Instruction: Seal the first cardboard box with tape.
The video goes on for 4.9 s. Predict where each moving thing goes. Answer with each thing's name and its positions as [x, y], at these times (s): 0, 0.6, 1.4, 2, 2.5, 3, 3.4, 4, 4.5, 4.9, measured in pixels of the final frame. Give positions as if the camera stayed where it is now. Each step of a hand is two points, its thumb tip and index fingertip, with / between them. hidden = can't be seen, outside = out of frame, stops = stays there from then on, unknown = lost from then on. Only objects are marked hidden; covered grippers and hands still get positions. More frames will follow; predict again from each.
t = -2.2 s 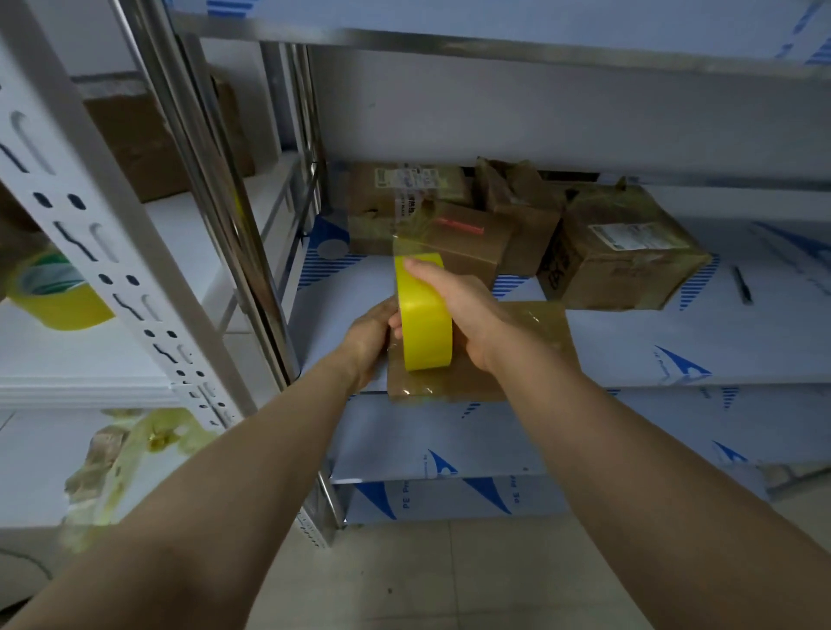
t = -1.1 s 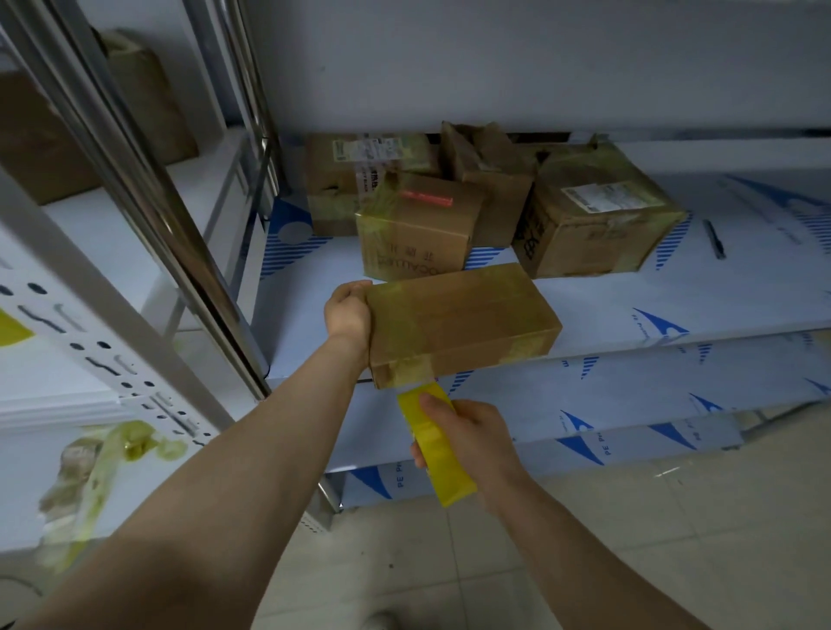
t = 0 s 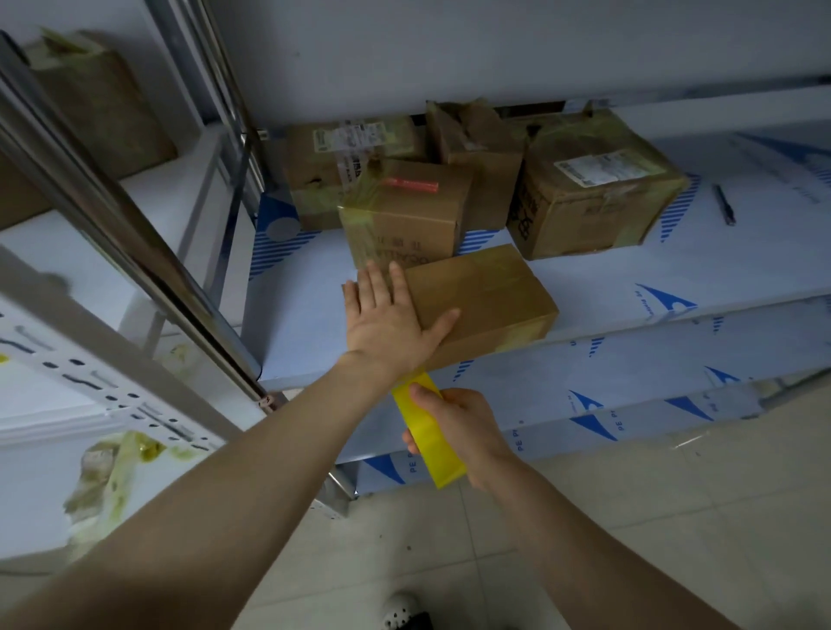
yellow tape roll: [430, 430] [456, 422] [371, 267] [408, 375] [402, 358] [410, 360] [420, 342] [385, 292] [415, 378] [429, 447]
flat cardboard box with white shipping label: [460, 312] [453, 314] [439, 289] [439, 287] [439, 284] [434, 284] [442, 314] [454, 318] [452, 313] [454, 319]
left hand: [458, 304]/[394, 256] [419, 338]/[402, 292] [309, 261]/[341, 269] [325, 233]/[337, 237] [420, 218]/[382, 257] [398, 230]/[395, 223] [378, 281]/[378, 281] [349, 290]/[359, 294] [348, 288]/[357, 291] [349, 282]/[357, 276]
right hand: [408, 386]/[415, 414] [442, 404]/[420, 402] [340, 191]/[347, 252] [396, 331]/[401, 362] [394, 317]/[397, 347] [402, 317]/[409, 350] [412, 287]/[393, 316] [369, 214]/[369, 263] [390, 303]/[390, 325] [415, 402]/[418, 441]

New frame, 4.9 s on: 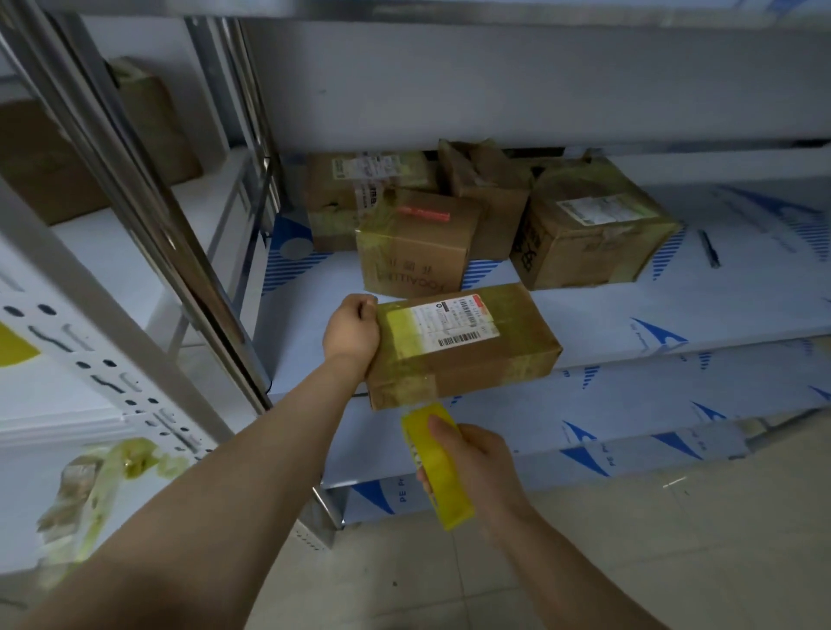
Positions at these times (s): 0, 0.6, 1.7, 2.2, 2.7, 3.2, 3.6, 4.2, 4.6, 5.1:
yellow tape roll: [438, 465] [436, 458] [434, 457] [438, 456] [480, 442] [407, 285] [432, 382] [433, 379] [437, 377] [423, 316]
flat cardboard box with white shipping label: [461, 343] [463, 342] [462, 346] [459, 343] [460, 348] [443, 326] [439, 314] [441, 314] [438, 311] [459, 370]
left hand: [363, 302]/[370, 297] [468, 333]/[412, 291] [461, 320]/[407, 299] [445, 294]/[416, 286] [428, 361]/[418, 330] [366, 293]/[377, 300] [381, 271]/[376, 298] [425, 257]/[388, 296] [385, 309]/[385, 280] [376, 321]/[380, 309]
right hand: [425, 420]/[426, 459] [429, 412]/[442, 448] [422, 406]/[428, 442] [429, 409]/[436, 441] [451, 424]/[438, 418] [373, 219]/[381, 267] [424, 334]/[424, 366] [435, 343]/[427, 365] [435, 324]/[434, 357] [403, 263]/[395, 286]

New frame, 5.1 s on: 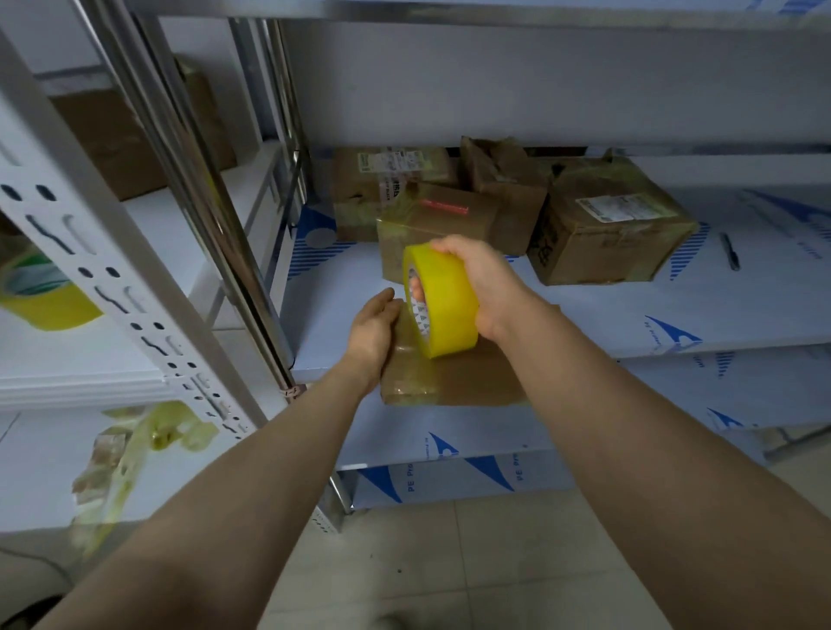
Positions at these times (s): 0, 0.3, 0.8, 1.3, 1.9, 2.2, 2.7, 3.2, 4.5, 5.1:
yellow tape roll: [440, 300] [425, 265] [476, 442] [462, 438] [456, 426] [459, 429] [463, 436] [453, 338] [418, 298] [395, 268]
flat cardboard box with white shipping label: [473, 356] [484, 326] [487, 322] [484, 325] [482, 322] [482, 325] [480, 326] [458, 293] [459, 311] [469, 323]
left hand: [395, 306]/[399, 296] [392, 291]/[398, 292] [388, 288]/[393, 287] [464, 291]/[422, 274] [467, 278]/[413, 267] [446, 265]/[427, 284] [440, 370]/[440, 292] [426, 259]/[418, 276] [362, 241]/[392, 262] [366, 270]/[388, 291]
right hand: [423, 249]/[415, 271] [401, 233]/[410, 243] [467, 374]/[459, 411] [457, 394]/[484, 431] [445, 384]/[448, 422] [444, 380]/[454, 422] [437, 396]/[445, 429] [417, 287]/[415, 315] [387, 259]/[389, 280] [381, 218]/[384, 253]

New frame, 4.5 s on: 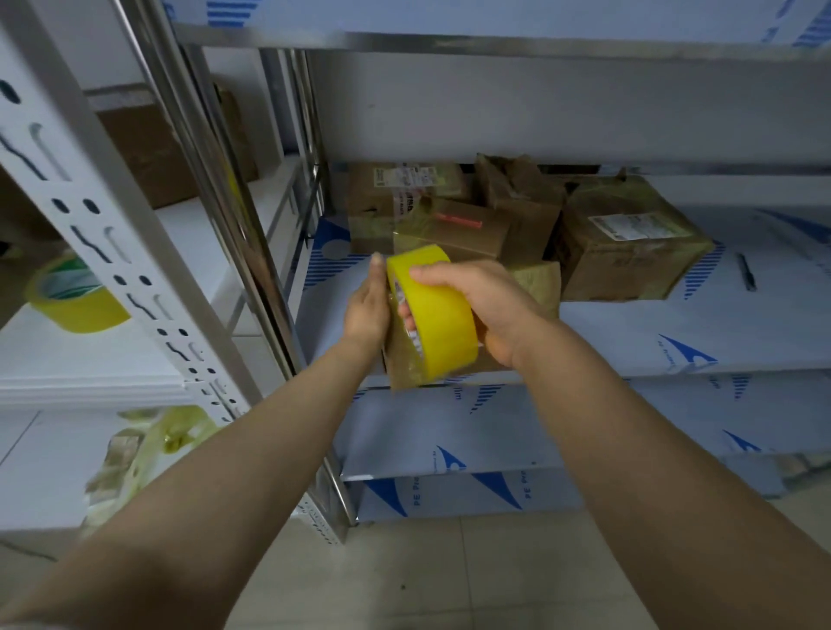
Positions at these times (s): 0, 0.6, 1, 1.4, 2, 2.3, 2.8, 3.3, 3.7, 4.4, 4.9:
yellow tape roll: [432, 312] [410, 281] [447, 428] [445, 448] [438, 426] [441, 424] [436, 424] [437, 423] [432, 424] [448, 419] [550, 426]
flat cardboard box with white shipping label: [471, 325] [481, 336] [480, 332] [478, 334] [481, 335] [476, 336] [482, 333] [477, 333] [473, 331] [510, 338] [607, 347]
left hand: [378, 254]/[407, 275] [380, 281]/[401, 302] [383, 277]/[403, 305] [398, 267]/[422, 300] [453, 286]/[418, 286] [423, 270]/[414, 288] [462, 319]/[424, 285] [425, 269]/[415, 300] [421, 317]/[384, 317] [450, 337]/[424, 343] [537, 348]/[531, 363]
right hand: [403, 273]/[405, 293] [398, 233]/[400, 267] [434, 368]/[425, 403] [434, 403]/[433, 441] [426, 385]/[431, 419] [429, 383]/[431, 417] [436, 380]/[440, 408] [429, 378]/[432, 409] [426, 382]/[422, 395] [438, 360]/[456, 399] [561, 357]/[559, 368]

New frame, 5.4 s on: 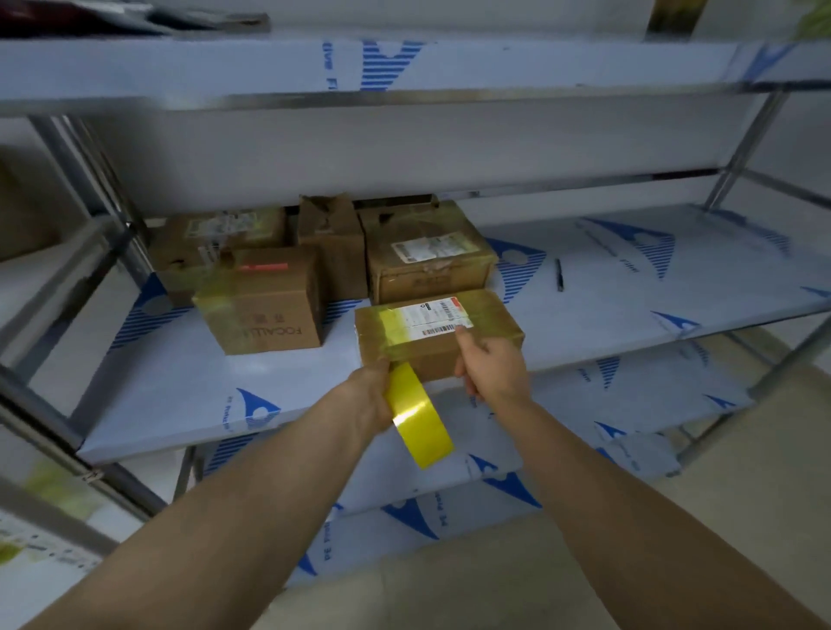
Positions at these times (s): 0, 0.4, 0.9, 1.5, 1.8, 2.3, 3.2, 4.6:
yellow tape roll: [419, 416] [455, 419] [449, 408] [454, 406] [436, 406] [414, 419] [409, 445] [421, 439]
flat cardboard box with white shipping label: [439, 335] [468, 333] [475, 328] [479, 327] [478, 330] [477, 340] [471, 337] [469, 336]
slim utility knife: [560, 274] [560, 274] [561, 271] [553, 287] [563, 250] [419, 329] [413, 314] [396, 315]
left hand: [391, 356]/[404, 365] [422, 354]/[432, 373] [430, 344]/[427, 371] [436, 340]/[433, 365] [424, 335]/[409, 363] [415, 368]/[412, 373] [407, 387]/[406, 389] [403, 386]/[402, 388]
right hand: [461, 324]/[458, 374] [564, 297]/[549, 329] [571, 287]/[563, 270] [579, 292]/[581, 281] [568, 269]/[563, 271] [412, 334]/[416, 336] [420, 313]/[421, 331] [400, 365]/[418, 328]

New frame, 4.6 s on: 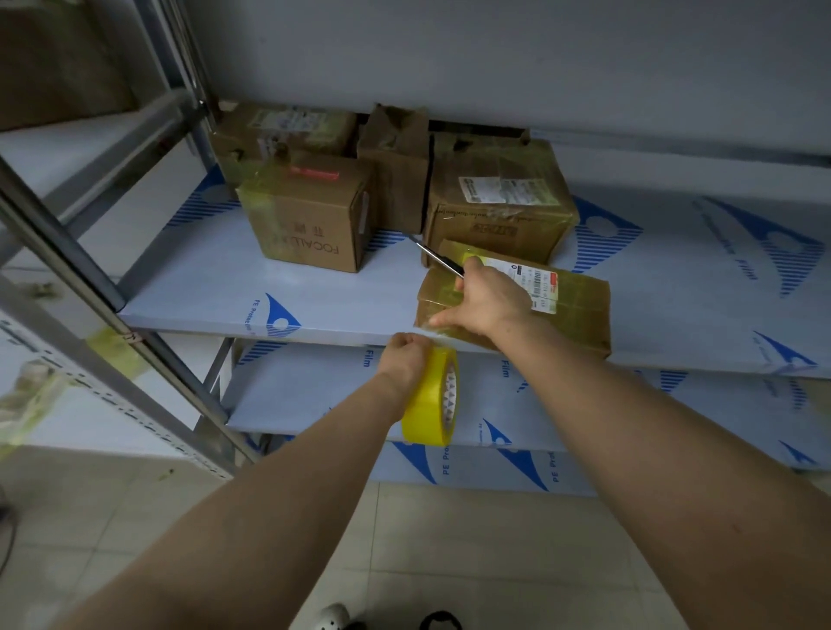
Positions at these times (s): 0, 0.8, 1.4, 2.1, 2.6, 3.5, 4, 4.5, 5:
yellow tape roll: [430, 396] [423, 395] [426, 392] [430, 388] [432, 388] [402, 416] [399, 412] [393, 406] [392, 406]
slim utility knife: [439, 258] [460, 295] [466, 325] [567, 272] [605, 285] stops
left hand: [426, 337]/[425, 339] [427, 332]/[426, 336] [422, 331]/[423, 333] [427, 327]/[425, 332] [427, 325]/[426, 333] [400, 358]/[405, 365] [397, 351]/[399, 356] [392, 346]/[393, 352] [390, 342]/[392, 351]
right hand: [427, 314]/[459, 279] [481, 306]/[481, 313] [514, 328]/[494, 320] [602, 293]/[588, 296] [639, 291]/[632, 300] [423, 313]/[440, 259] [439, 334]/[445, 259] [430, 318]/[442, 258] [447, 318]/[443, 259]

